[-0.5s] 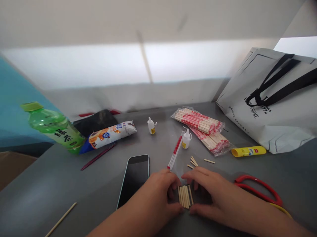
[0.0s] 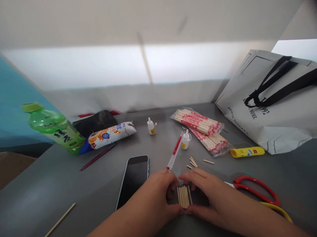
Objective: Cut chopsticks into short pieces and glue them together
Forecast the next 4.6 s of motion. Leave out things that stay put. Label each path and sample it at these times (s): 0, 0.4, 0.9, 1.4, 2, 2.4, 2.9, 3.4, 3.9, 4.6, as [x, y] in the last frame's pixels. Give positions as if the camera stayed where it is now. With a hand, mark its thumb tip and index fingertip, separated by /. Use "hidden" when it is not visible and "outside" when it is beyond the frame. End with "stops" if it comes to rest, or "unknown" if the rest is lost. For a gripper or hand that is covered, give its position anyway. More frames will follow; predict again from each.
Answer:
left hand: [182, 212]/[177, 197] [183, 211]/[178, 198] [175, 213]/[176, 197] [174, 212]/[175, 197] [177, 210]/[177, 196] [178, 213]/[181, 197] [175, 206]/[177, 199] [176, 205]/[179, 199] [181, 215]/[177, 194] [178, 217]/[178, 193]
right hand: [191, 212]/[183, 192] [191, 212]/[182, 193] [193, 213]/[181, 187] [198, 215]/[181, 183] [195, 210]/[180, 185] [198, 209]/[180, 187] [197, 209]/[181, 183] [196, 210]/[180, 185] [198, 214]/[180, 185] [198, 192]/[188, 174]

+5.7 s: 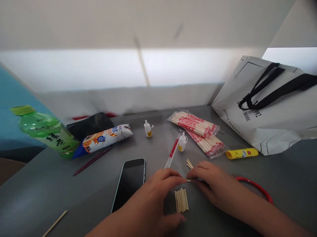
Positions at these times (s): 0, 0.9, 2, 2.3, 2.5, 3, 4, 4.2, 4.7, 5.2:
short chopstick piece: [189, 180] [185, 181] [183, 182] stops
left hand: [180, 225]/[189, 186] [175, 216]/[180, 182] [179, 223]/[183, 183] [175, 223]/[184, 186] [171, 218]/[186, 188] [168, 212]/[185, 191] [179, 222]/[185, 189] [180, 220]/[185, 190] [181, 221]/[183, 185] [173, 187]/[177, 186]
right hand: [197, 180]/[188, 183] [195, 179]/[190, 182] [194, 216]/[185, 196] [194, 215]/[184, 192] [197, 210]/[185, 194] [195, 211]/[183, 198] [189, 215]/[181, 199] [189, 214]/[181, 197] [189, 204]/[182, 190] [191, 183]/[188, 187]

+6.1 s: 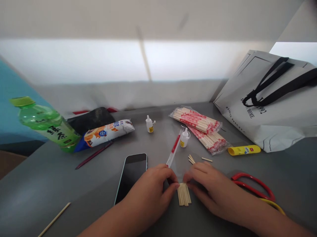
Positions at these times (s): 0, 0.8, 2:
short chopstick piece: [181, 183] [177, 168] [177, 163]
small white glue bottle with yellow label: [185, 139] [185, 139] [191, 156]
left hand: [177, 185]/[178, 190] [174, 165]/[174, 171] [177, 165]/[176, 162]
right hand: [193, 186]/[187, 191] [189, 151]/[191, 133] [194, 159]/[190, 155]

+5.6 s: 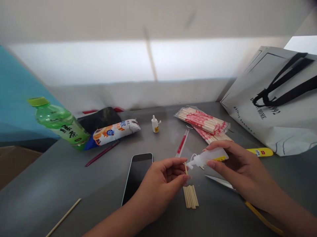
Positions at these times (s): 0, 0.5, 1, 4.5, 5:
right hand: [207, 163]/[207, 150] [208, 161]/[207, 150] [207, 165]/[207, 155] [208, 166]/[208, 157] unknown

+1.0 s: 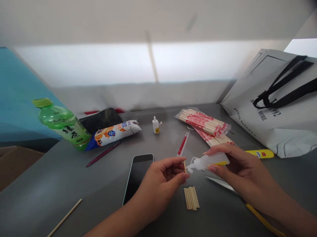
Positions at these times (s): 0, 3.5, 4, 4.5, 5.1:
short chopstick piece: [185, 167] [185, 166] [185, 165] [191, 171] [191, 172]
small white glue bottle with yellow label: [212, 161] [213, 163] [216, 158] [219, 153] [217, 154]
left hand: [193, 176]/[189, 159] [193, 175]/[189, 159] [194, 174]/[188, 159] [200, 183]/[195, 163] [202, 186]/[195, 165]

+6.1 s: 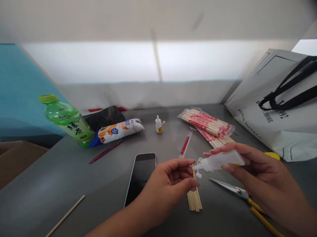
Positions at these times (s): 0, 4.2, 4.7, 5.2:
short chopstick piece: [194, 171] [200, 179] [202, 182] [203, 184]
left hand: [206, 184]/[198, 164] [209, 194]/[204, 170] [212, 198]/[207, 174] [212, 199]/[206, 175]

